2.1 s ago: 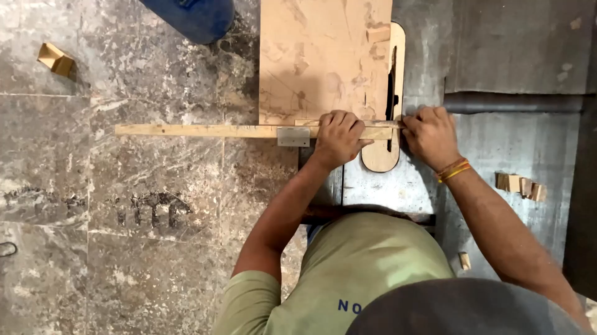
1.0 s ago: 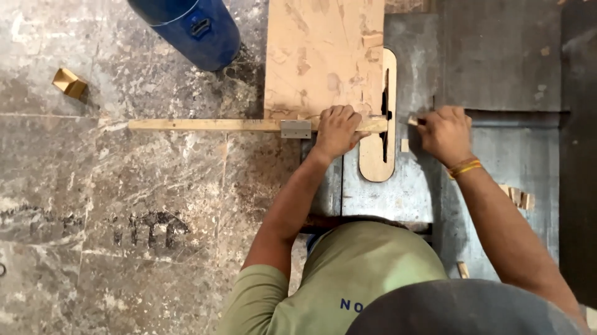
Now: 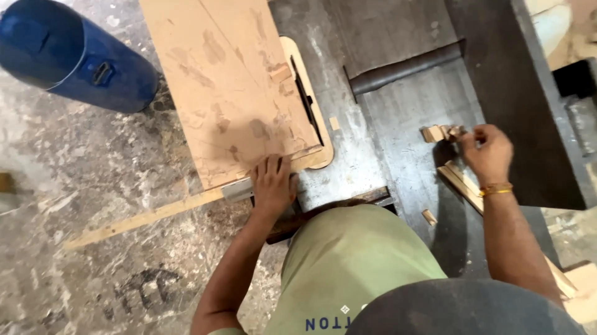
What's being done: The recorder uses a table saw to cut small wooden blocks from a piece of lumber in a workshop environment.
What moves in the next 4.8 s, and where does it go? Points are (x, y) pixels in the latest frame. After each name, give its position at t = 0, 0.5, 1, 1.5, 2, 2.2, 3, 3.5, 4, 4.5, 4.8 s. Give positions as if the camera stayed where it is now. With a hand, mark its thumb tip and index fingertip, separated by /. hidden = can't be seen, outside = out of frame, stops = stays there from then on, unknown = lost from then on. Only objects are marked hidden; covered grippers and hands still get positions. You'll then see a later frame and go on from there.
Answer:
plywood saw sled with long wooden fence: (233, 104) (240, 118) (234, 114) (233, 113) (230, 111) (229, 110) (230, 114) (230, 113) (226, 110) (219, 107) (219, 109)
thin wooden strip: (287, 158) (288, 169) (291, 153) (290, 152) (288, 151) (288, 149) (281, 149) (280, 147) (279, 145) (271, 147) (276, 152)
small wooden block: hidden hidden hidden hidden hidden hidden hidden hidden hidden (340, 140) (453, 142)
left hand: (296, 177)/(288, 156) (302, 182)/(295, 162) (297, 168)/(290, 150) (296, 168)/(290, 151) (295, 167)/(289, 150) (294, 165)/(288, 148) (297, 162)/(286, 145) (297, 159)/(285, 142) (296, 158)/(284, 142) (293, 157)/(283, 141) (298, 163)/(288, 144)
right hand: (467, 134)/(475, 133) (451, 143)/(456, 139) (433, 154)/(438, 149) (415, 157)/(419, 153) (396, 165)/(400, 158) (383, 162)/(385, 150) (324, 144)/(320, 134) (317, 136)/(318, 132) (315, 136)/(318, 131) (346, 145)/(348, 138) (453, 149)/(461, 146)

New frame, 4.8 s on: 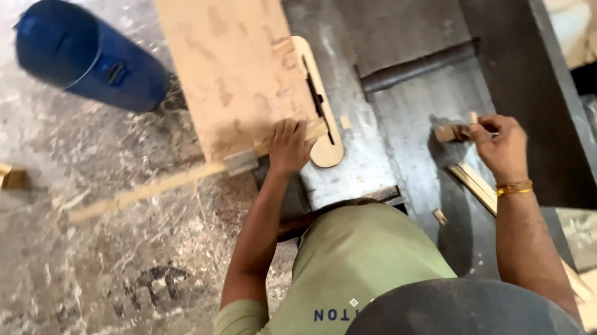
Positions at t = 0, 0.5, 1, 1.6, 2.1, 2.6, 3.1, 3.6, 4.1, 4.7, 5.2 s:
plywood saw sled with long wooden fence: (239, 86) (249, 81) (266, 91) (265, 98) (273, 94) (266, 94) (260, 94) (261, 86) (258, 88) (260, 86) (256, 82)
thin wooden strip: (294, 129) (309, 137) (315, 139) (311, 142) (316, 140) (318, 134) (324, 131) (325, 125) (322, 122) (321, 121) (311, 122)
small wooden block: (473, 118) (477, 127) (482, 135) stops
left hand: (315, 141)/(306, 122) (326, 151)/(318, 130) (322, 153)/(308, 138) (323, 159)/(311, 140) (311, 161)/(297, 140) (305, 155)/(296, 137) (305, 154)/(302, 134) (303, 145)/(302, 129) (311, 146)/(299, 128) stops
right hand: (473, 127)/(482, 124) (478, 130)/(489, 128) (500, 138)/(505, 133) (474, 140)/(478, 135) (461, 142)/(466, 140) (321, 170)/(312, 145) (316, 160)/(309, 136) (317, 154)/(309, 129) (368, 112)/(365, 102) (346, 116)/(344, 113) (350, 112)/(348, 108)

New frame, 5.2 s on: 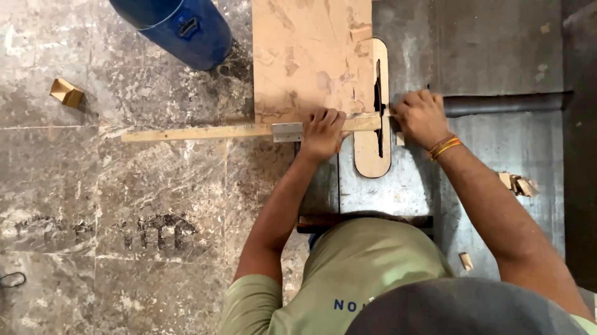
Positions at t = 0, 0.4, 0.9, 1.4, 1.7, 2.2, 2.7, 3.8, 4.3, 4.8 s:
plywood saw sled with long wooden fence: (312, 61) (306, 60) (325, 79) (328, 96) (322, 99) (322, 92) (318, 92) (315, 89) (313, 84) (311, 84)
thin wooden strip: (354, 115) (350, 118) (371, 151) (372, 159) (366, 160) (379, 146) (376, 145) (372, 141) (369, 139) (360, 140)
small wooden block: (388, 112) (454, 119) (535, 183) (532, 196) stops
left hand: (347, 134)/(342, 116) (347, 137)/(339, 119) (363, 171)/(359, 148) (365, 178)/(361, 156) (368, 180)/(361, 158) (368, 163)/(364, 143) (367, 163)/(363, 142) (366, 159)/(360, 138) stops
right hand: (398, 115)/(396, 110) (465, 130)/(470, 120) (543, 191)/(551, 191) (557, 196)/(572, 189) (526, 188)/(538, 187) (508, 189)/(522, 189) (489, 188)/(498, 184) (392, 142)/(394, 139) (389, 140)/(393, 136) (416, 148)/(419, 142)

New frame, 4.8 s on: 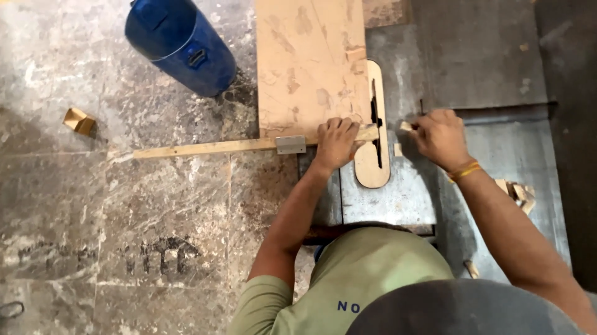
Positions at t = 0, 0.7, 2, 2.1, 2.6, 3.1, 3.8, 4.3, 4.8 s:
plywood saw sled with long wooden fence: (312, 74) (318, 73) (331, 89) (329, 90) (332, 91) (328, 90) (326, 91) stops
thin wooden strip: (360, 127) (376, 142) (385, 144) (391, 142) (393, 142) (390, 142) (388, 143) (387, 140) (383, 136)
small wooden block: (407, 127) (550, 170) hidden hidden hidden (547, 183) stops
left hand: (363, 144)/(358, 125) (377, 159)/(370, 138) (382, 161)/(379, 145) (386, 160)/(383, 144) (385, 159)/(383, 143) (382, 161)/(381, 143) (384, 162)/(379, 145) (382, 158)/(372, 139) (381, 154)/(372, 135)
right hand: (414, 132)/(416, 126) (548, 178)/(559, 179) (538, 167)/(553, 164) (536, 168)/(551, 164) (503, 165)/(514, 158) (405, 148)/(401, 139) (404, 145)/(401, 139) (403, 142)/(404, 138) (401, 139)/(403, 136)

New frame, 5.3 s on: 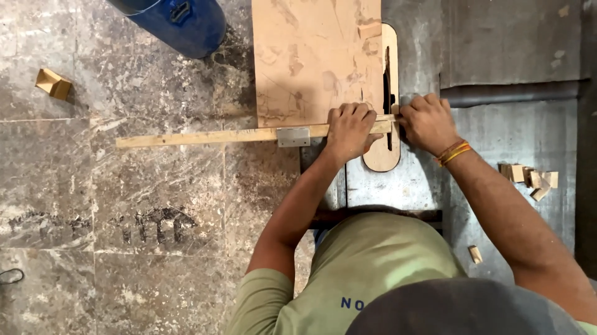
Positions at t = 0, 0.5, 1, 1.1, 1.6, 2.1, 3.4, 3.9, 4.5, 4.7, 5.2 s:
plywood saw sled with long wooden fence: (318, 67) (316, 59) (310, 59) (307, 61) (331, 53) (348, 74) (332, 80) stops
thin wooden strip: (383, 117) (379, 116) (374, 115) (375, 119) (398, 134) (398, 138) (391, 139) (396, 140) stops
small wooden block: hidden (397, 114) (483, 148) (543, 157) (565, 167) (569, 189) stops
left hand: (380, 138)/(373, 117) (381, 136)/(371, 117) (374, 135)/(367, 117) (378, 138)/(369, 121) (399, 151)/(393, 130) (393, 156)/(395, 135) (381, 159)/(384, 138) (385, 159)/(386, 139) (387, 158)/(388, 138) stops
right hand: (401, 121)/(404, 116) (402, 117)/(408, 114) (482, 158)/(485, 150) (533, 168)/(542, 160) (562, 178)/(570, 181) (583, 190)/(585, 188) (453, 182)/(453, 167) (433, 175)/(437, 161) (417, 141)/(417, 131) (411, 146)/(411, 133) (408, 141)/(406, 133)

